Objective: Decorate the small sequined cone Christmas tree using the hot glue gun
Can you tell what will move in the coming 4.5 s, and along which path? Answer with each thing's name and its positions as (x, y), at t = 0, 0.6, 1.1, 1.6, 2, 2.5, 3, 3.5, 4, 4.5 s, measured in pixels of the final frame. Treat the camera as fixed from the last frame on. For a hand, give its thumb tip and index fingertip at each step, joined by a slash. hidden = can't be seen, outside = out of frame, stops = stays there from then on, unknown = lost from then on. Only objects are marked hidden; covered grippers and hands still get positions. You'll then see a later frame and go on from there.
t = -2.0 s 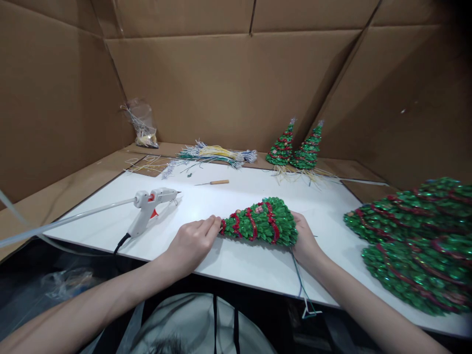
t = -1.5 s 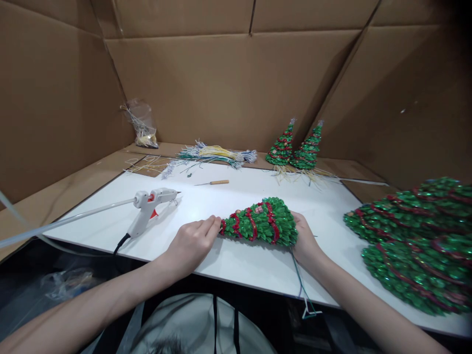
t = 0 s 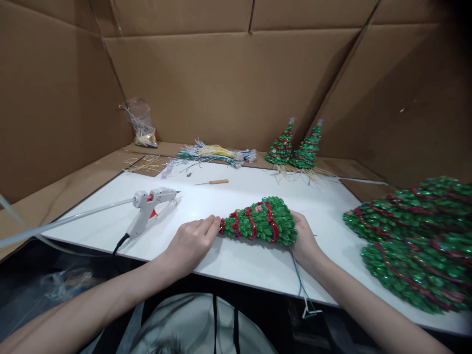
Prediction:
left hand: (211, 229)/(219, 221) (210, 229)/(219, 221) (211, 229)/(219, 221) (210, 229)/(219, 221) (210, 229)/(219, 221) (212, 231)/(220, 221) (144, 238)/(151, 235) (151, 216)/(135, 218) (156, 213)/(149, 216) (144, 219)/(141, 212)

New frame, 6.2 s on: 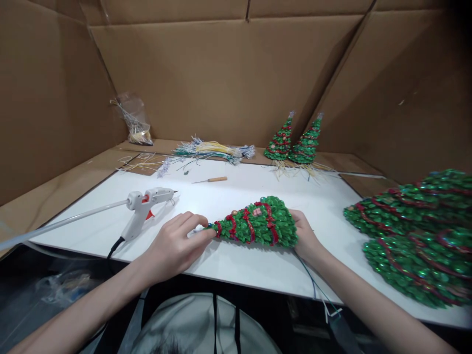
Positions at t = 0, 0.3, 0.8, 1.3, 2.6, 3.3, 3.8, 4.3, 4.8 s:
left hand: (204, 237)/(214, 235) (211, 231)/(217, 221) (209, 230)/(215, 219) (211, 227)/(216, 217) (214, 223)/(223, 206) (207, 223)/(223, 209) (206, 219)/(222, 203) (207, 220)/(222, 205) (209, 220)/(222, 208)
right hand: (267, 224)/(264, 223) (267, 224)/(263, 222) (267, 223)/(265, 225) (270, 221)/(265, 220) (291, 173)/(289, 179) (242, 156)/(246, 151) (232, 156)/(240, 153) (237, 145)/(240, 144) (232, 157)/(242, 154)

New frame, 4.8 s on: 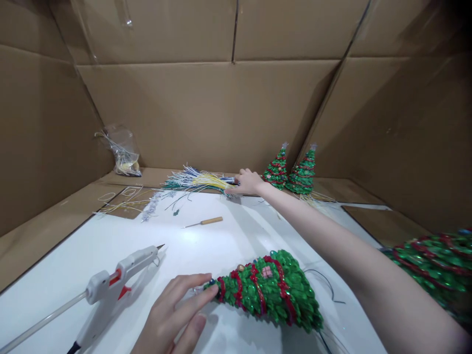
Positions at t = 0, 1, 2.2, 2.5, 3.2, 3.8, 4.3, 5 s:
bundle of yellow and white wires: (212, 182) (225, 171) (198, 209) (197, 209) (198, 209) (189, 209) (187, 208) (184, 207)
single thin pale wire: hidden hidden hidden hidden hidden (268, 219) (275, 216) (257, 234)
left hand: (199, 315)/(216, 290) (213, 298)/(229, 279) (228, 213)/(226, 202) (224, 212)/(222, 202) (223, 211)/(219, 203) (212, 201)/(209, 199) (209, 200)/(206, 198) (204, 196)/(202, 195)
right hand: (226, 192)/(236, 186) (246, 178)/(251, 177) (254, 214)/(257, 208) (249, 215)/(252, 212) (252, 213)/(252, 214) (289, 205)/(289, 209) (304, 203)/(301, 208) (277, 230)/(277, 228)

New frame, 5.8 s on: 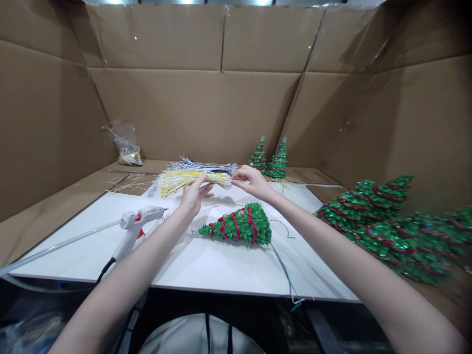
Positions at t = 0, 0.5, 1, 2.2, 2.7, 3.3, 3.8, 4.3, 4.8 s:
bundle of yellow and white wires: (192, 180) (194, 181) (192, 180) (182, 175) (182, 176) (184, 176) (185, 178) stops
single thin pale wire: (232, 202) (232, 202) (232, 202) (232, 202) (232, 202) (232, 202) (222, 204) (219, 196) (219, 196)
single thin pale wire: hidden hidden (231, 180) (250, 181) (246, 196) (231, 203) (225, 203) (221, 196) (221, 196)
left hand: (210, 173)/(207, 174) (211, 174)/(208, 176) (208, 173)/(206, 175) (194, 165)/(193, 168) (194, 164)/(192, 166) (197, 166)/(195, 168) (200, 167)/(199, 171) (202, 168)/(199, 171) (203, 170)/(201, 171)
right hand: (232, 182)/(233, 183) (232, 183)/(235, 185) (234, 180)/(235, 181) (276, 186)/(273, 187) (272, 193)/(270, 196) (248, 203)/(248, 201) (239, 206)/(239, 205) (232, 200)/(234, 202) (232, 195)/(234, 197)

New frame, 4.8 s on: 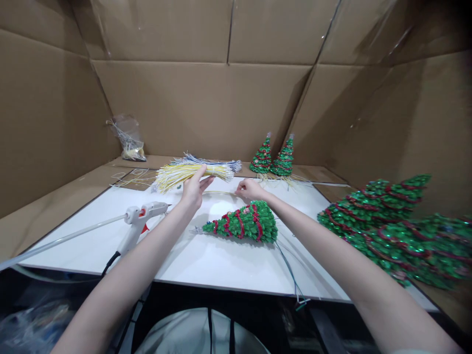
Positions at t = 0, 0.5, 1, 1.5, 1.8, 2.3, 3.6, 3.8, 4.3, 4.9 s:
bundle of yellow and white wires: (192, 173) (193, 174) (194, 174) (194, 174) (194, 174) (193, 174) (183, 171) (184, 171) (191, 173) (193, 173)
single thin pale wire: hidden hidden hidden hidden hidden hidden (247, 173) (242, 184) (235, 195) (235, 195)
left hand: (208, 166)/(206, 167) (208, 166)/(207, 168) (210, 166)/(208, 167) (211, 166)/(208, 167) (210, 167)/(208, 168) (210, 166)/(207, 167) (197, 159)/(195, 161) (198, 158)/(197, 161) (208, 164)/(206, 166) (210, 165)/(208, 166)
right hand: (236, 192)/(238, 194) (236, 179)/(237, 185) (231, 170)/(234, 176) (233, 172)/(237, 177) (232, 174)/(235, 177) (236, 172)/(238, 175) (266, 177)/(272, 180) (258, 183)/(263, 185) (236, 178)/(236, 178) (235, 174)/(238, 176)

